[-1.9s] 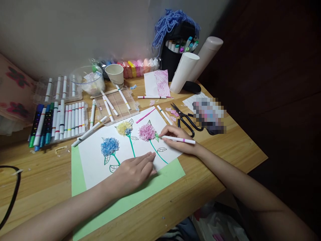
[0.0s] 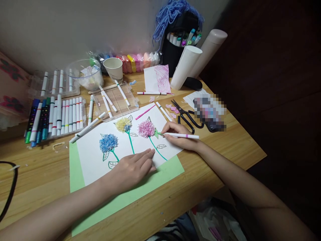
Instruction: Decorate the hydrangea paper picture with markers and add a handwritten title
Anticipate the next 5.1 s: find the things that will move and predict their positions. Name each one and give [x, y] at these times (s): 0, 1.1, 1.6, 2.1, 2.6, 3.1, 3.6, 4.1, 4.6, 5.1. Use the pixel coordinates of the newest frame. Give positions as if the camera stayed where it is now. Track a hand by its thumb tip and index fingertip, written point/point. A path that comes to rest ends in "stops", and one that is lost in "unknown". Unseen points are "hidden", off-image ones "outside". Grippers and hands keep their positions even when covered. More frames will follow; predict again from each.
right hand: [165, 137]/[163, 135] [163, 139]/[160, 137] [165, 137]/[161, 136] [165, 137]/[162, 135] [166, 137]/[164, 135] [167, 140]/[165, 139] [164, 135]/[161, 132] [165, 134]/[164, 133] [162, 141]/[168, 145] [162, 142]/[168, 145]

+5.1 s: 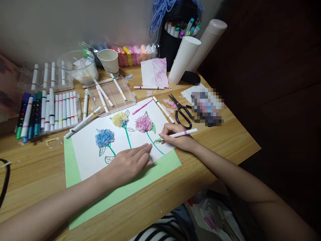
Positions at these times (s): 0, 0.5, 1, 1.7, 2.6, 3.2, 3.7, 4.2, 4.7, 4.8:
white marker with green tip and pink band: [178, 135] [178, 134] [179, 132] [180, 132] [181, 131] [181, 130] [183, 130] [182, 131] stops
right hand: [159, 136]/[165, 140] [159, 136]/[166, 140] [160, 135]/[167, 139] [162, 133]/[169, 138] [162, 133]/[171, 138] [163, 130]/[172, 136] [164, 131]/[173, 137] [163, 132]/[173, 138] [161, 134]/[168, 139] [161, 134]/[168, 139]

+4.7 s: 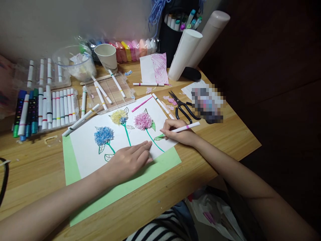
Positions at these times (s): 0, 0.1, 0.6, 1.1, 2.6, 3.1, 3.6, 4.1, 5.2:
white marker with green tip and pink band: [180, 129] [180, 129] [181, 129] [133, 156] [131, 153] stops
left hand: [151, 160]/[147, 157] [151, 160]/[148, 157] [153, 163]/[148, 158] [108, 195]/[105, 188] [94, 167]/[96, 171] stops
right hand: [160, 131]/[168, 136] [161, 131]/[168, 136] [163, 130]/[170, 135] [121, 161]/[118, 159] [120, 159]/[117, 159] [121, 158]/[118, 160] stops

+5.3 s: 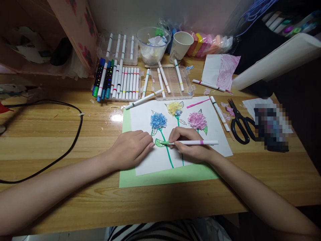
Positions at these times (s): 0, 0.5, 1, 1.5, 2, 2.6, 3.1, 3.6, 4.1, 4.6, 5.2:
white marker with green tip and pink band: [189, 143] [189, 143] [192, 144] [191, 142] [192, 144] [193, 143] [191, 145] [178, 139] [176, 139] [179, 142] [179, 149]
right hand: [174, 144]/[173, 146] [174, 143]/[174, 144] [175, 144]/[175, 146] [175, 143]/[176, 145] [176, 144]/[176, 146] [176, 143]/[178, 145] [176, 147]/[176, 149] [166, 137]/[164, 135] [167, 139]/[162, 137] [169, 141]/[165, 139] [170, 145]/[164, 143]

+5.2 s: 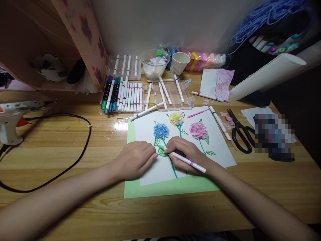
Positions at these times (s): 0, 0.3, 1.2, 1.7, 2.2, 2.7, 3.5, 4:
white marker with green tip and pink band: [182, 159] [183, 156] [181, 155] [182, 158] [181, 155] [180, 121] [175, 117] [176, 115]
right hand: [173, 154]/[168, 153] [173, 153]/[168, 152] [171, 154]/[165, 152] [172, 155]/[166, 155] [169, 152]/[164, 151] [169, 117]/[173, 121] [163, 113]/[172, 121] [164, 112]/[173, 120]

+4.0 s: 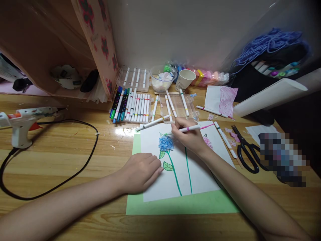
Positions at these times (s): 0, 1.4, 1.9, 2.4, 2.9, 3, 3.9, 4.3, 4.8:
white marker with green tip and pink band: [184, 130] [183, 130] [182, 130] [181, 129] [215, 135] [221, 144] [215, 149] stops
right hand: [171, 126]/[180, 134] [171, 126]/[181, 134] [171, 125]/[181, 133] [170, 125]/[179, 133] [204, 130]/[202, 127] [204, 137]/[204, 141] [198, 142]/[205, 150] [198, 142]/[205, 149] [198, 142]/[204, 148]

